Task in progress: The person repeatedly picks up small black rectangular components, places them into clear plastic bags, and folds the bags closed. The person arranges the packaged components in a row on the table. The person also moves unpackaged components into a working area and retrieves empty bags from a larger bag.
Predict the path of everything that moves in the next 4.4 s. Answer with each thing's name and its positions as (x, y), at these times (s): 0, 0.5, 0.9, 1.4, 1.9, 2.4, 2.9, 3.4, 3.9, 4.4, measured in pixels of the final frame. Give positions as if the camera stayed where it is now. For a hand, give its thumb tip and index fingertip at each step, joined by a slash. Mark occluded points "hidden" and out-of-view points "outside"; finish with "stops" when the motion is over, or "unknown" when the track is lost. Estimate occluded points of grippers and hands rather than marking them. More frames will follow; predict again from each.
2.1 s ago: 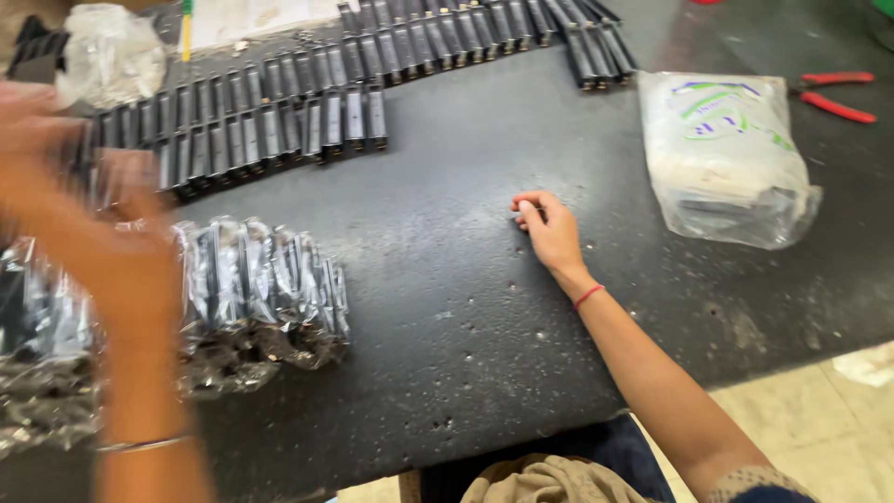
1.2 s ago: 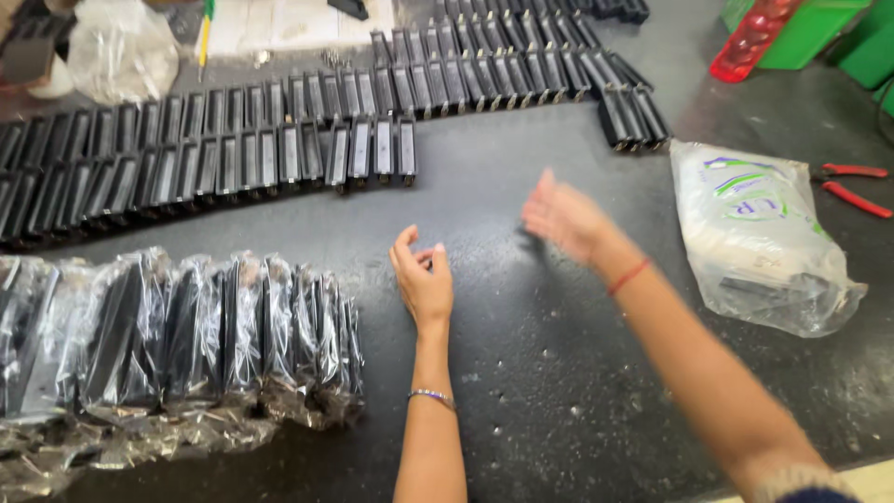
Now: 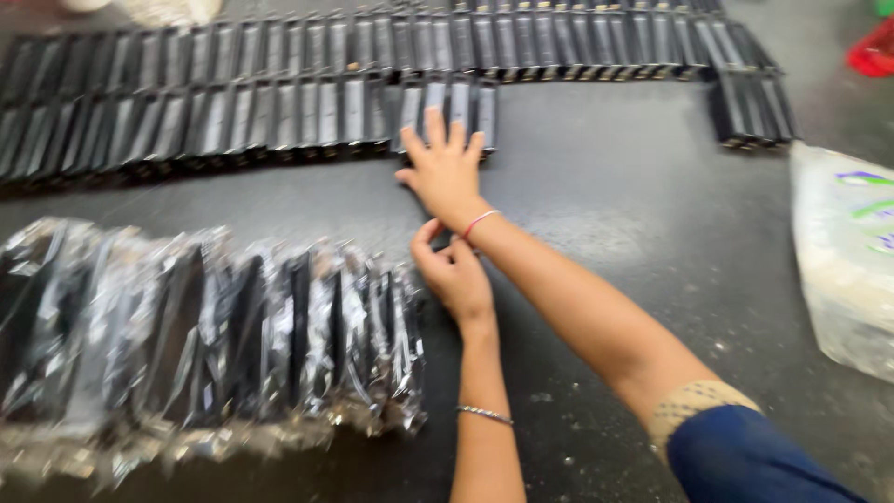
black rectangular component: (409, 116) (409, 116) (402, 123) (406, 137) (425, 194) (564, 266) (597, 286) (627, 284) (616, 280) (610, 281)
black rectangular component: (434, 110) (434, 110) (429, 114) (436, 120) (468, 162) (595, 235) (599, 255) (654, 261) stops
black rectangular component: (458, 113) (458, 113) (454, 111) (459, 111) (492, 146) (618, 221) (616, 243) (607, 249) (607, 249) (616, 244)
black rectangular component: (485, 117) (485, 117) (475, 115) (482, 112) (503, 143) (634, 219) (645, 242) (693, 259) (654, 241) (760, 254)
left hand: (458, 234)/(437, 219) (459, 246)/(441, 225) (465, 237)/(447, 223) (465, 226)/(442, 215) (482, 205)/(442, 193) (578, 223)/(544, 186) (551, 227)/(548, 201) (519, 221)/(528, 204) (540, 220)/(534, 199) (532, 218)/(525, 215)
right hand: (399, 174)/(406, 123) (411, 180)/(419, 138) (423, 172)/(427, 144) (476, 153)/(444, 150) (508, 191)/(494, 191) (634, 278)/(609, 279) (631, 304)/(602, 279) (522, 370)/(452, 314) (647, 259)/(659, 254) (623, 261)/(633, 260)

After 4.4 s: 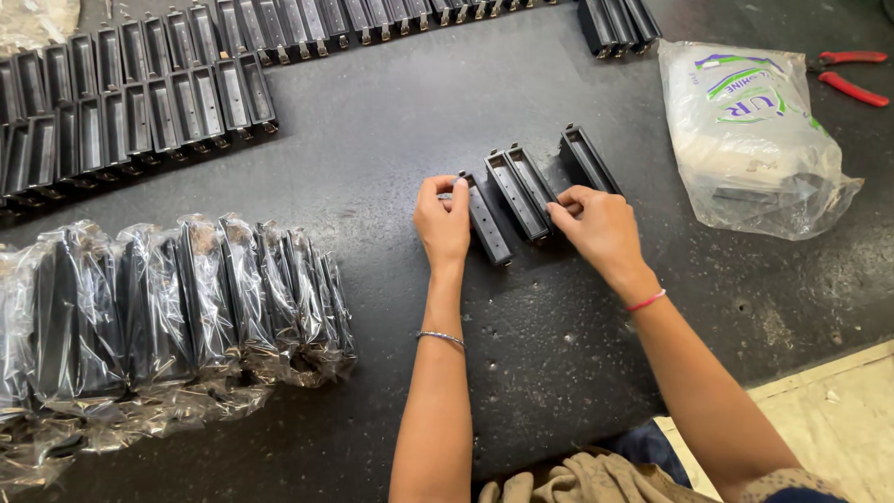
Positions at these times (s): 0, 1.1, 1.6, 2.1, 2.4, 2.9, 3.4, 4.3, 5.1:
black rectangular component: (485, 219) (453, 207) stops
small clear plastic bag: hidden hidden hidden hidden hidden hidden hidden (692, 263) (587, 239)
left hand: (462, 181)/(455, 180) (428, 180)/(418, 172) (422, 182)/(416, 172) (418, 180)/(412, 172) (409, 183)/(401, 171) (636, 227)/(651, 176) (636, 200)/(641, 165) (603, 184)/(634, 188) (538, 234)/(538, 231)
right hand: (554, 203)/(564, 199) (721, 167)/(724, 149) (694, 162)/(684, 143) (690, 149)/(687, 139) (676, 154)/(675, 148) (653, 164)/(647, 158) (650, 172)/(646, 166) (779, 240)/(779, 238) (673, 230)/(670, 227)

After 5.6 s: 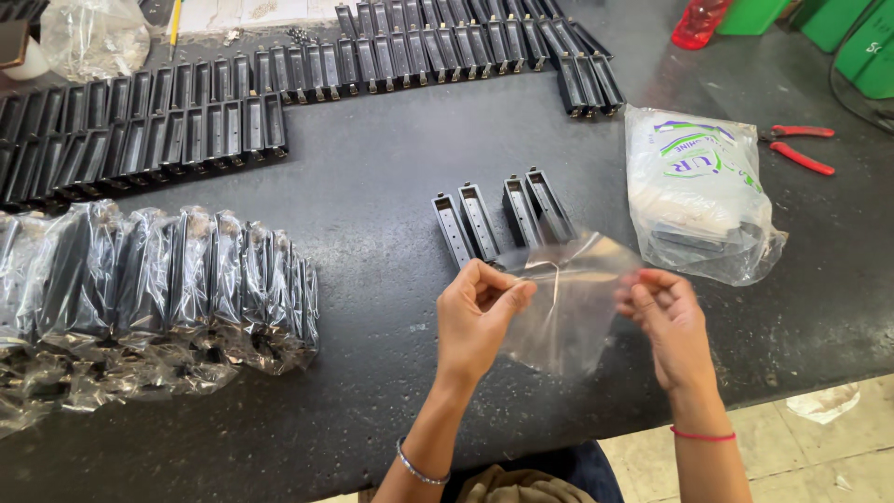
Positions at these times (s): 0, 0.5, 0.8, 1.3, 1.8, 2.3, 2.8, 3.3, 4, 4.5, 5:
small clear plastic bag: (562, 300) (540, 366) (513, 330) (487, 324) (488, 348) (536, 405) (490, 342) (512, 276) (490, 352) (477, 368) (473, 355)
small clear plastic bag: hidden hidden (704, 319) (717, 227) hidden hidden hidden hidden hidden hidden hidden
left hand: (529, 285)/(514, 291) (522, 295)/(504, 299) (471, 272)/(455, 278) (445, 283)/(431, 287) (437, 288)/(442, 277) (505, 323)/(513, 323) (452, 265)/(452, 260) (458, 239)/(461, 241) (429, 265)/(434, 272) (445, 277)/(446, 279) (431, 267)/(430, 281)
right hand: (640, 287)/(644, 272) (575, 326)/(569, 318) (762, 300)/(761, 287) (681, 207)/(694, 187) (682, 207)/(713, 186) (538, 319)/(526, 279) (502, 260)/(502, 260) (524, 226)/(520, 233) (484, 255)/(484, 263) (467, 281)/(466, 284) (470, 287)/(465, 283)

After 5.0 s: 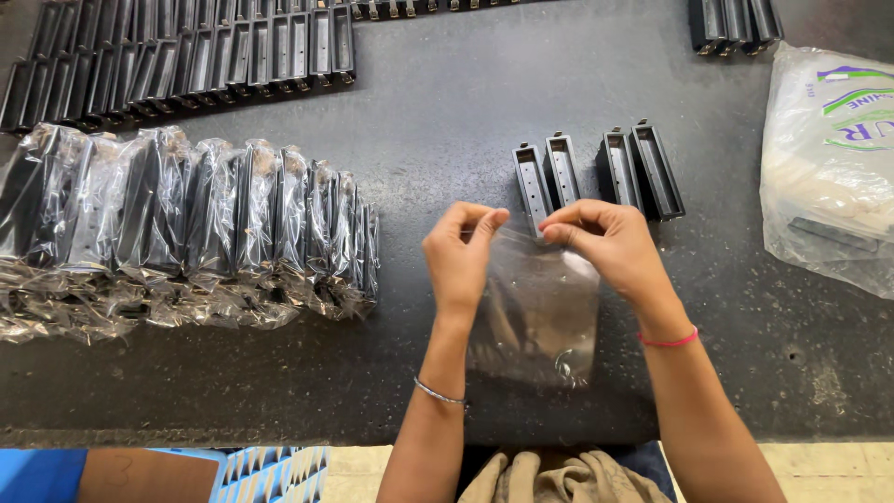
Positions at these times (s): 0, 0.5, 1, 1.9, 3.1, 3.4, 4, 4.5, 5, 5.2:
black rectangular component: (532, 190) (532, 190) (532, 190) (532, 190) (532, 190) (532, 190) (524, 179) (569, 214) (555, 239) (561, 238)
small clear plastic bag: (536, 307) (536, 300) (542, 252) (539, 300) (448, 213) (433, 202) (439, 193) (435, 182) (444, 194) (449, 201)
left hand: (504, 209)/(499, 224) (503, 206)/(505, 222) (486, 207)/(490, 227) (540, 208)/(547, 231) (396, 197)/(379, 179) (498, 228)/(451, 159) (466, 208)/(474, 175) (481, 191)/(482, 173) (477, 206)/(495, 169) (480, 213)/(500, 173)
right hand: (542, 235)/(537, 230) (552, 212)/(552, 226) (577, 215)/(568, 233) (576, 263)/(559, 269) (486, 302)/(478, 204) (488, 291)/(483, 197) (527, 220)/(541, 208) (614, 220)/(609, 222) (601, 242)/(592, 245) (611, 244)/(601, 247)

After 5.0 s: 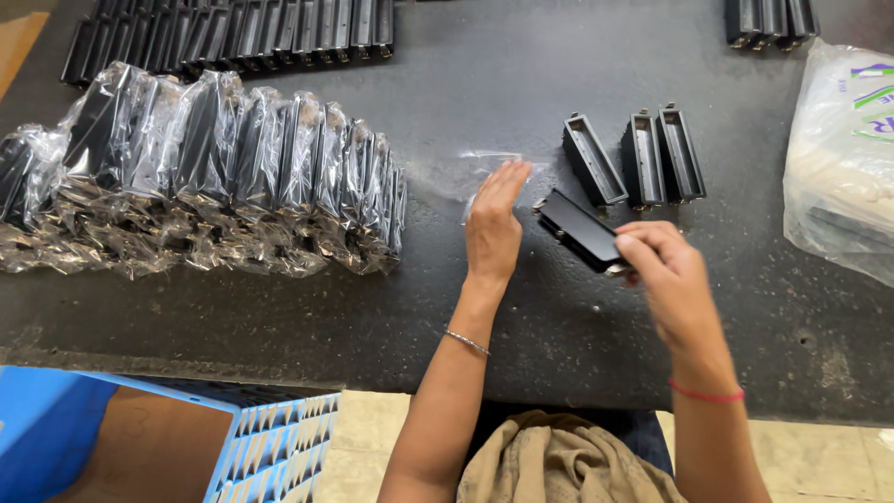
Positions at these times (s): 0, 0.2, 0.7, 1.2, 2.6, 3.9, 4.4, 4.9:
black rectangular component: (580, 232) (585, 230) (562, 229) (558, 248) (542, 242) (539, 243) (590, 243) (571, 262)
small clear plastic bag: (472, 182) (476, 189) (459, 198) (467, 201) (531, 244) (532, 236) (592, 240) (576, 256)
left hand: (503, 196)/(524, 160) (506, 203)/(529, 164) (533, 226)/(540, 187) (546, 243)/(560, 200) (583, 312)/(586, 290) (523, 232)/(515, 235) (542, 230)/(496, 189) (558, 211)/(543, 215)
right hand: (625, 239)/(616, 243) (635, 242)/(624, 245) (600, 232)/(587, 232) (596, 258)/(581, 252) (565, 287)/(556, 264) (592, 288)/(585, 259) (612, 251)/(596, 246) (591, 264)/(580, 261)

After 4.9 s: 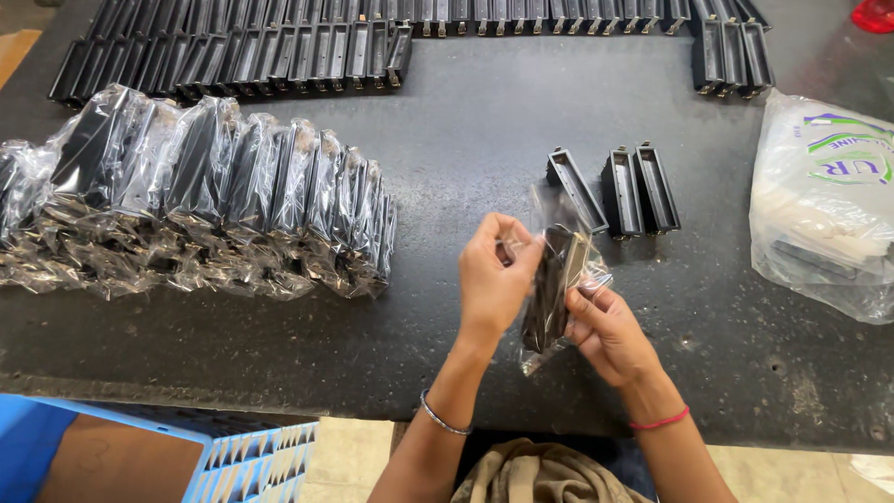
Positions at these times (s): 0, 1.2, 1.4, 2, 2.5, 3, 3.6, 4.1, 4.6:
black rectangular component: (553, 289) (534, 271) (529, 273) (510, 291) stops
small clear plastic bag: (557, 284) (532, 265) (529, 268) (513, 284) stops
left hand: (541, 240)/(526, 243) (540, 222)/(541, 207) (540, 228)/(521, 214) (529, 251)/(513, 228) (532, 260)/(532, 236) (534, 257)/(531, 239) (537, 255)/(533, 240) (537, 259)/(525, 230) (527, 254)/(527, 232)
right hand: (572, 291)/(562, 288) (580, 192)/(565, 190) (569, 204)/(557, 204) (544, 241)/(534, 223) (546, 231)/(536, 221) (546, 233)/(535, 235) (549, 254)/(541, 240) (541, 238)/(541, 237) (536, 229)/(530, 230)

